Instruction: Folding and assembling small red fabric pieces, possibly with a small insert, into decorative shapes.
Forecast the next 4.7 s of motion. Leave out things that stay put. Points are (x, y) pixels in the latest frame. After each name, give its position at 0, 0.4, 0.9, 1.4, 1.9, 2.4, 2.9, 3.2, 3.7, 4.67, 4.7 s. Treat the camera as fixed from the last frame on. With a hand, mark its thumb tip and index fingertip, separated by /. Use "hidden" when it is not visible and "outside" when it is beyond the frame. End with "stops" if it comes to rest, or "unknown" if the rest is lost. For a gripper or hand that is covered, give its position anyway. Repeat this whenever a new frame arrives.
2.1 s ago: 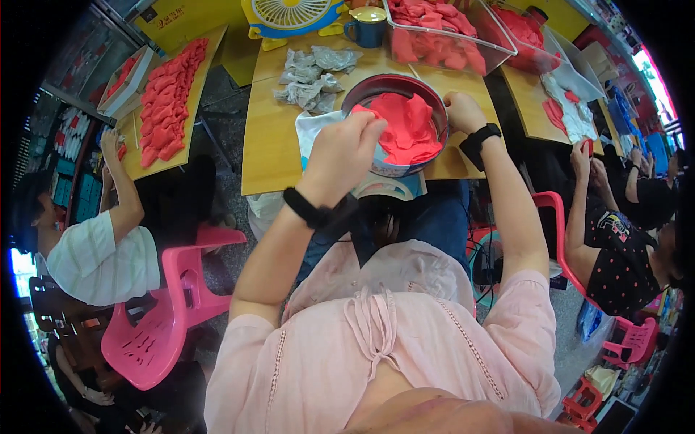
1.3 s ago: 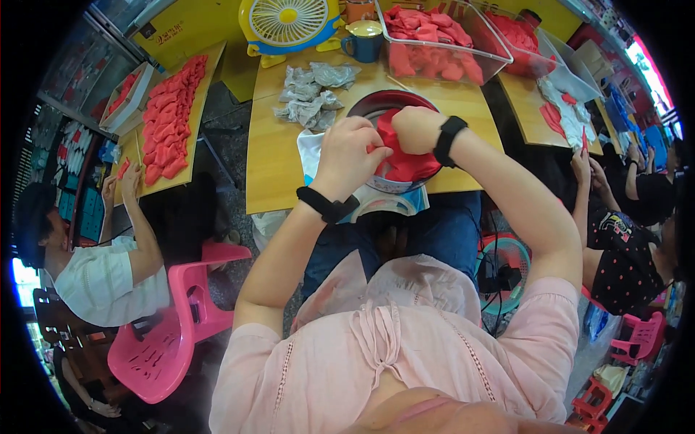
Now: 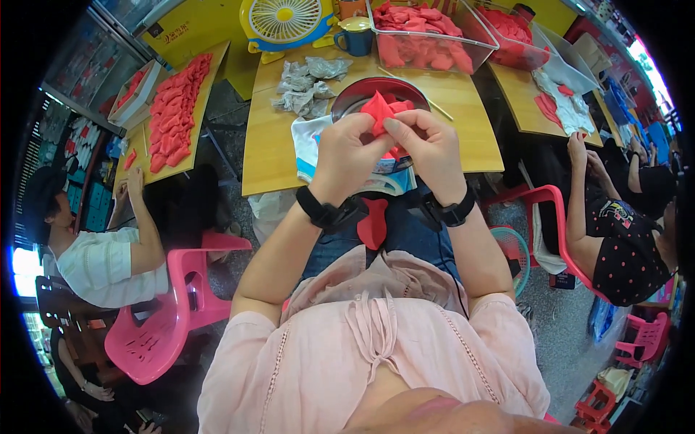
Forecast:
red fabric piece: (378, 113) (373, 125) (378, 150) (375, 158) (371, 157) (361, 167) (341, 174) (343, 156) (356, 192) (375, 122) (375, 122)
left hand: (389, 134)/(379, 135) (368, 127)/(366, 123) (351, 133)/(366, 136) (356, 137)/(367, 145) (356, 147)/(362, 128) (361, 169)/(362, 139) (341, 173)/(346, 155) (330, 153)/(324, 138) (346, 185)/(352, 193) (374, 222)/(370, 212) (375, 221)/(370, 213)
right hand: (392, 122)/(392, 122) (381, 137)/(385, 143) (385, 136)/(386, 149) (386, 143)/(388, 152) (383, 152)/(384, 145) (370, 167)/(373, 162) (351, 190)/(356, 189) (342, 200)/(346, 197) (360, 164)/(362, 167) (382, 202)/(379, 183) (380, 210)/(377, 189)

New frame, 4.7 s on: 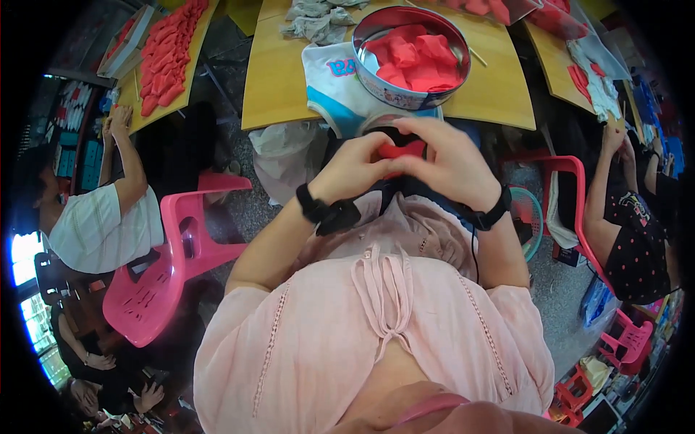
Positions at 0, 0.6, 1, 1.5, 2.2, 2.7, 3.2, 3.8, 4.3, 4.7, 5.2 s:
red fabric piece: (400, 152) (389, 132) (388, 115) (393, 121) (402, 123) (408, 128) (400, 118) (409, 127) (398, 153) (381, 126) (393, 138)
left hand: (396, 161)/(390, 151) (382, 120)/(382, 127) (376, 106)/(384, 118) (384, 129)/(377, 137) (387, 123)/(394, 108) (388, 113)/(402, 110) (393, 106)/(391, 91) (385, 106)/(406, 106) (400, 141)/(400, 131) (377, 132)/(383, 123) (391, 126)/(384, 109)
right hand: (407, 148)/(406, 124) (404, 124)/(422, 96) (393, 133)/(406, 118) (400, 127)/(402, 123) (408, 117)/(410, 122) (411, 114)/(412, 119) (412, 114)/(410, 118) (412, 111)/(415, 105) (402, 132)/(405, 131) (392, 133)/(394, 136) (415, 122)/(411, 127)

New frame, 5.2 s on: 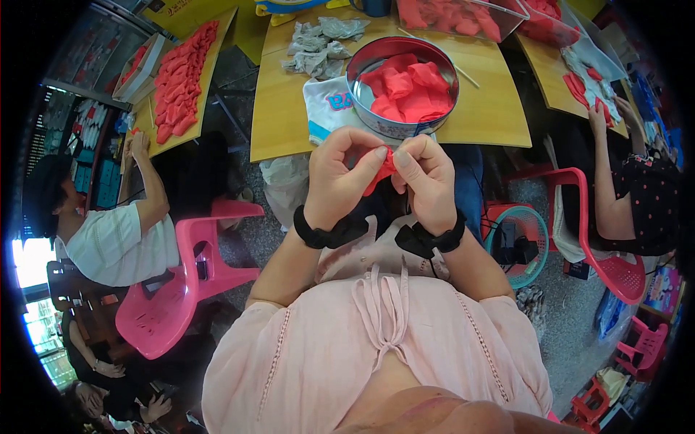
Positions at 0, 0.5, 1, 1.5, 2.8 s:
red fabric piece: (381, 170) (377, 162) (385, 155) (404, 196) (380, 120)
thin wooden stick: (459, 69) (459, 69) (459, 69) (459, 69) (359, 129)
left hand: (381, 159)/(376, 142) (381, 159)/(371, 140) (357, 148)/(375, 150) (398, 196)/(408, 204) (373, 124)/(370, 114)
right hand: (402, 154)/(400, 158) (383, 175)/(389, 173) (411, 143)/(409, 149) (422, 141)/(419, 145) (410, 189)/(398, 175)

